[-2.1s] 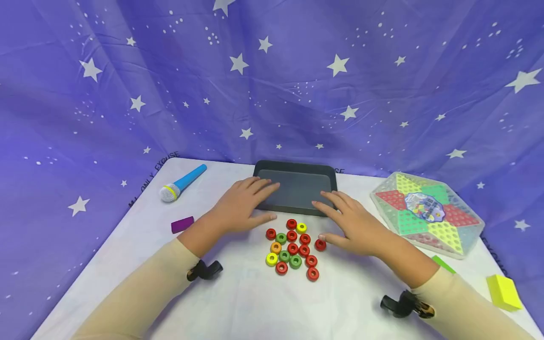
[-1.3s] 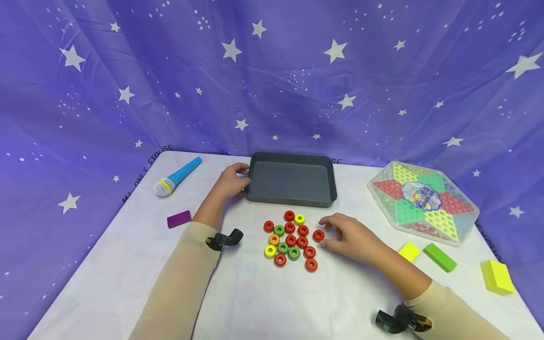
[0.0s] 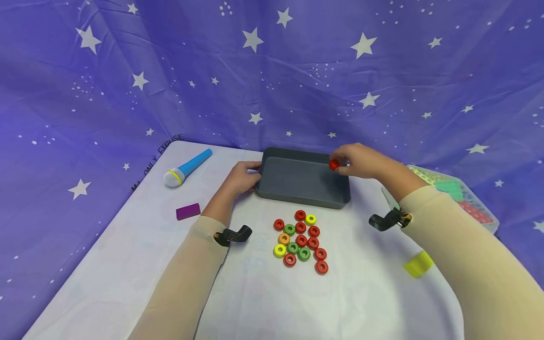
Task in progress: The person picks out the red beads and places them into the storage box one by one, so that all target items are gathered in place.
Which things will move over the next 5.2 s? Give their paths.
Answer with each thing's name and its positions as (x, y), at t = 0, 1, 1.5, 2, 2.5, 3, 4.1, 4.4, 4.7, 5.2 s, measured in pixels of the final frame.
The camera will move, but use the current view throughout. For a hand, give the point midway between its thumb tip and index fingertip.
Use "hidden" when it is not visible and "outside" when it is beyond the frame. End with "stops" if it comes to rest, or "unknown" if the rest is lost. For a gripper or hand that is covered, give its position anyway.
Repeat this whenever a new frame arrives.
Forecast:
red bead: (320, 254) (320, 254) (320, 254) (323, 253) (342, 206) (328, 161) (308, 167) stops
right hand: (338, 168) (331, 172) (329, 248) (326, 258) (347, 211) (332, 163) (314, 160) (320, 169) (320, 224) (318, 281)

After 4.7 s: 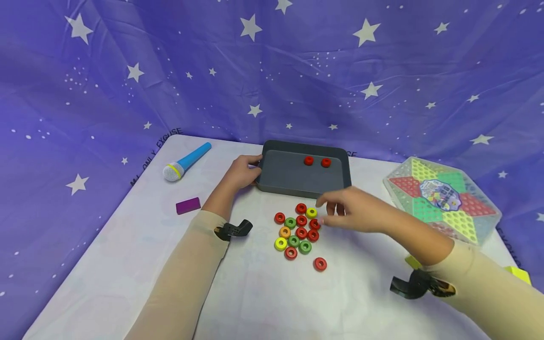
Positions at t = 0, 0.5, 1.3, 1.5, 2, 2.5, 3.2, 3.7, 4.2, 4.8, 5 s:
red bead: (320, 263) (321, 266) (324, 172) (313, 154) (295, 155) stops
red bead: (314, 224) (314, 224) (314, 224) (314, 224) (314, 224) (314, 224) (314, 224) (321, 225) (342, 171) (295, 146) (284, 153)
right hand: (321, 219) (320, 275) (327, 178) (315, 159) (296, 160) (295, 149) (320, 226) (321, 229) (345, 175) (296, 149) (286, 155)

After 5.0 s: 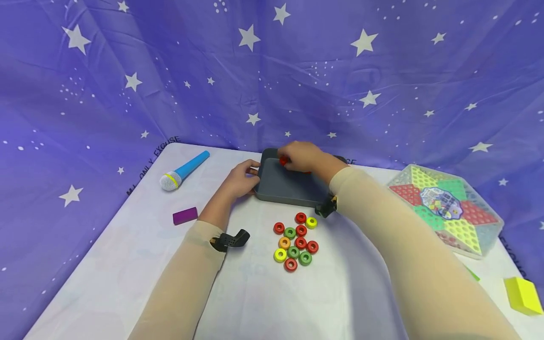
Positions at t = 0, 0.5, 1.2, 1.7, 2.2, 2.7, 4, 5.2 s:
red bead: (312, 246) (312, 246) (312, 246) (316, 246) (325, 190) (291, 163) (274, 173) (274, 173)
red bead: (300, 218) (300, 218) (300, 218) (300, 218) (300, 218) (300, 218) (300, 218) (302, 206)
right hand: (284, 163) (281, 163) (314, 236) (317, 251) (328, 195) (291, 165) (277, 174) (302, 211)

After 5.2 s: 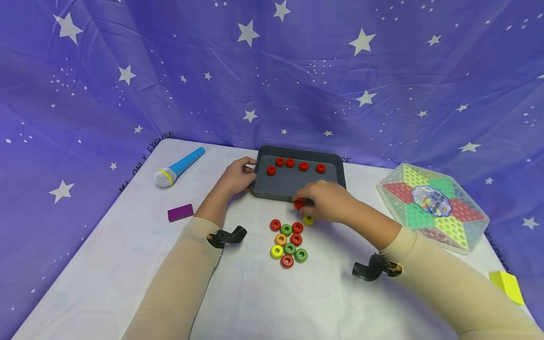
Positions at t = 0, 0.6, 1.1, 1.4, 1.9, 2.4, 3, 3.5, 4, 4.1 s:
red bead: (299, 203) (295, 169) (289, 165) (286, 171) stops
red bead: (298, 228) (298, 228) (298, 228) (298, 228) (298, 228) (298, 228) (298, 227) (310, 203) (311, 173) (309, 170)
right hand: (299, 209) (296, 173) (288, 170) (285, 175) (287, 166) (297, 201) (299, 232) (312, 208) (312, 176) (311, 173)

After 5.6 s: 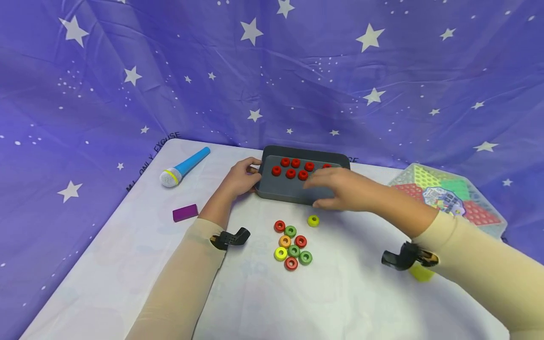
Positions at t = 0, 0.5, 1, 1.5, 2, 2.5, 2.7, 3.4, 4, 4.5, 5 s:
red bead: (301, 242) (301, 242) (302, 242) (323, 204) (332, 163) (316, 174) stops
red bead: (292, 263) (292, 263) (292, 263) (292, 263) (292, 263) (292, 263) (292, 263) (292, 263) (290, 267) (298, 260) (331, 190)
right hand: (311, 200) (306, 241) (304, 248) (326, 208) (337, 166) (317, 175) (317, 177) (307, 198) (291, 275) (299, 267) (333, 195)

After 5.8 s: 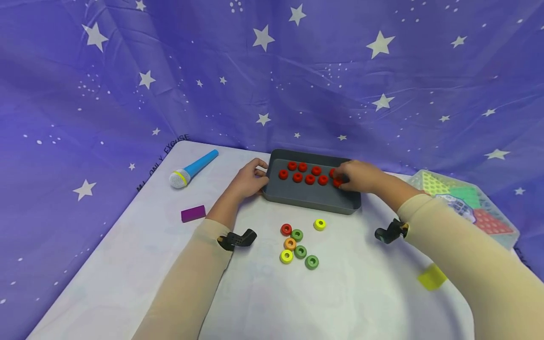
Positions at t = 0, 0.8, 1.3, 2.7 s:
red bead: (286, 230) (286, 230) (286, 229) (298, 178)
right hand: (341, 184) (318, 195) (286, 231) (299, 183)

